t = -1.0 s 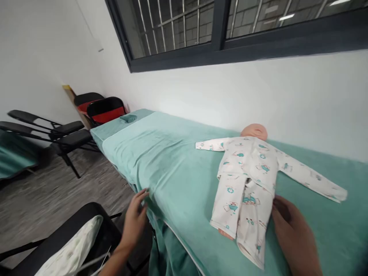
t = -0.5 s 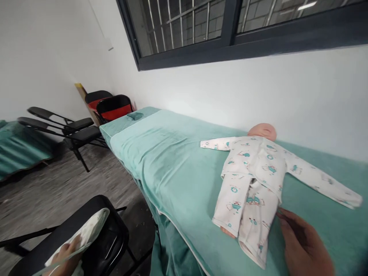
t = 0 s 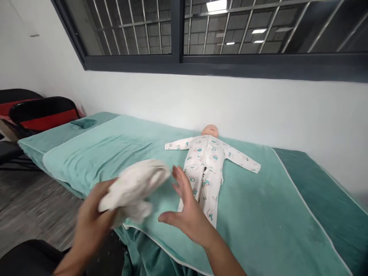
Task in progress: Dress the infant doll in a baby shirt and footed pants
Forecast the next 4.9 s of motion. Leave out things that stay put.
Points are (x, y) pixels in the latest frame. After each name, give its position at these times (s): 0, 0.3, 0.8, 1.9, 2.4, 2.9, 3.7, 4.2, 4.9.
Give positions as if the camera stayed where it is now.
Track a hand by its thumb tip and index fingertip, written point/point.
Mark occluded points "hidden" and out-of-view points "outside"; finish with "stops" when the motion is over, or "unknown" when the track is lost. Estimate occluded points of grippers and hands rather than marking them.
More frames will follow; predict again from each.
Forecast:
cream baby shirt: (176, 201) (242, 165) hidden (254, 181) stops
right hand: (163, 214)/(174, 173) (220, 167)/(212, 157) unknown

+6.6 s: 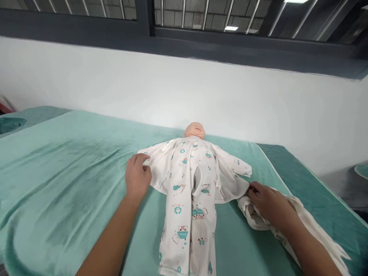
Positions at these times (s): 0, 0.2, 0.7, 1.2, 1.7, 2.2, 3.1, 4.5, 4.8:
white baby shirt with teal print: (163, 165) (167, 166) (163, 167) (163, 169) (172, 169) (164, 170) (223, 176) (215, 175) (220, 177)
left hand: (144, 166)/(149, 158) (167, 150)/(171, 143) (164, 142)/(166, 143) (163, 142)/(165, 146) (158, 147)/(163, 144) (158, 148)/(162, 144) (215, 157)/(215, 158) (198, 144)/(201, 141) (208, 152)/(211, 146)
right hand: (251, 187)/(250, 189) (232, 167)/(226, 161) (182, 147)/(181, 139) (170, 151)/(167, 145) (188, 139)/(187, 140) (182, 136)/(177, 136) (224, 151)/(221, 149) (233, 152)/(232, 147) (238, 148)/(238, 145)

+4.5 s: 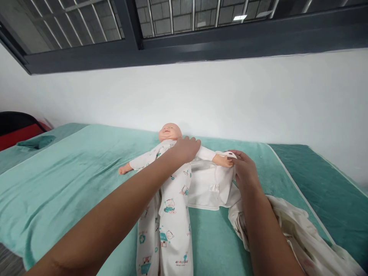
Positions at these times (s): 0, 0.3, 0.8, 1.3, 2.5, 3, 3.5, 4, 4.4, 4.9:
white baby pants with teal print: (167, 219) (167, 219) (171, 205) (169, 212) (166, 247) (168, 240) (168, 243) (162, 257) (166, 247) (159, 265)
left hand: (189, 151)/(195, 147) (202, 159)/(207, 152) (172, 151)/(174, 146) (180, 158)/(176, 161) (154, 193)/(149, 195) (155, 192)/(155, 188) (153, 200)/(151, 203) (151, 230)/(144, 225) outside/(158, 236) outside/(153, 244)
right hand: (229, 158)/(229, 152) (235, 153)/(235, 150) (197, 157)/(195, 151) (177, 170)/(180, 158) (192, 196)/(196, 202) (192, 198)/(193, 197) (189, 214)/(198, 222) (179, 245)/(188, 237) outside/(185, 253) outside

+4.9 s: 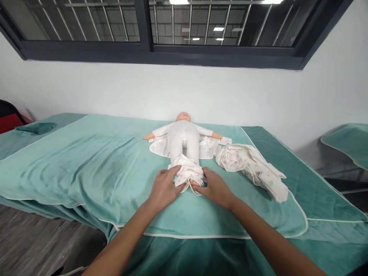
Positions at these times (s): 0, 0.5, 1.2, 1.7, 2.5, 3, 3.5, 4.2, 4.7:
infant doll: (184, 140) (184, 140) (184, 140) (184, 140) (184, 140) (184, 140) (185, 140) (147, 128) (142, 125)
white baby pants with teal print: (187, 173) (193, 203) (202, 186) (199, 169) (153, 146) (156, 169) (152, 159) stops
left hand: (183, 181)/(181, 168) (173, 215)/(178, 205) (168, 181)/(173, 161) (166, 126)/(153, 128) (156, 153)/(148, 138) (165, 144)/(158, 138) (180, 131)/(179, 135) (139, 116)/(143, 122) (135, 121)/(134, 124)
right hand: (194, 186)/(200, 178) (202, 186)/(214, 191) (195, 134)/(212, 141) (243, 92)/(250, 110) (175, 118)/(173, 125) (182, 123)/(181, 122) (185, 117)/(190, 119) (152, 109)/(153, 110) (165, 113)/(166, 120)

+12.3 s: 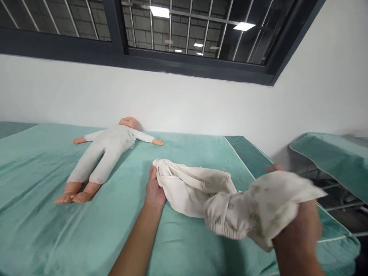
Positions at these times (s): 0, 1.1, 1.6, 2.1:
cream baby shirt: (187, 188) (176, 193) stops
cream patterned footed pants: (262, 207) (249, 197) (230, 197) (240, 189)
left hand: (156, 165)/(157, 163) (149, 169)/(150, 170) stops
right hand: (275, 186)/(265, 166) (257, 185)/(259, 186) (230, 202)/(232, 186) (243, 188)/(246, 186)

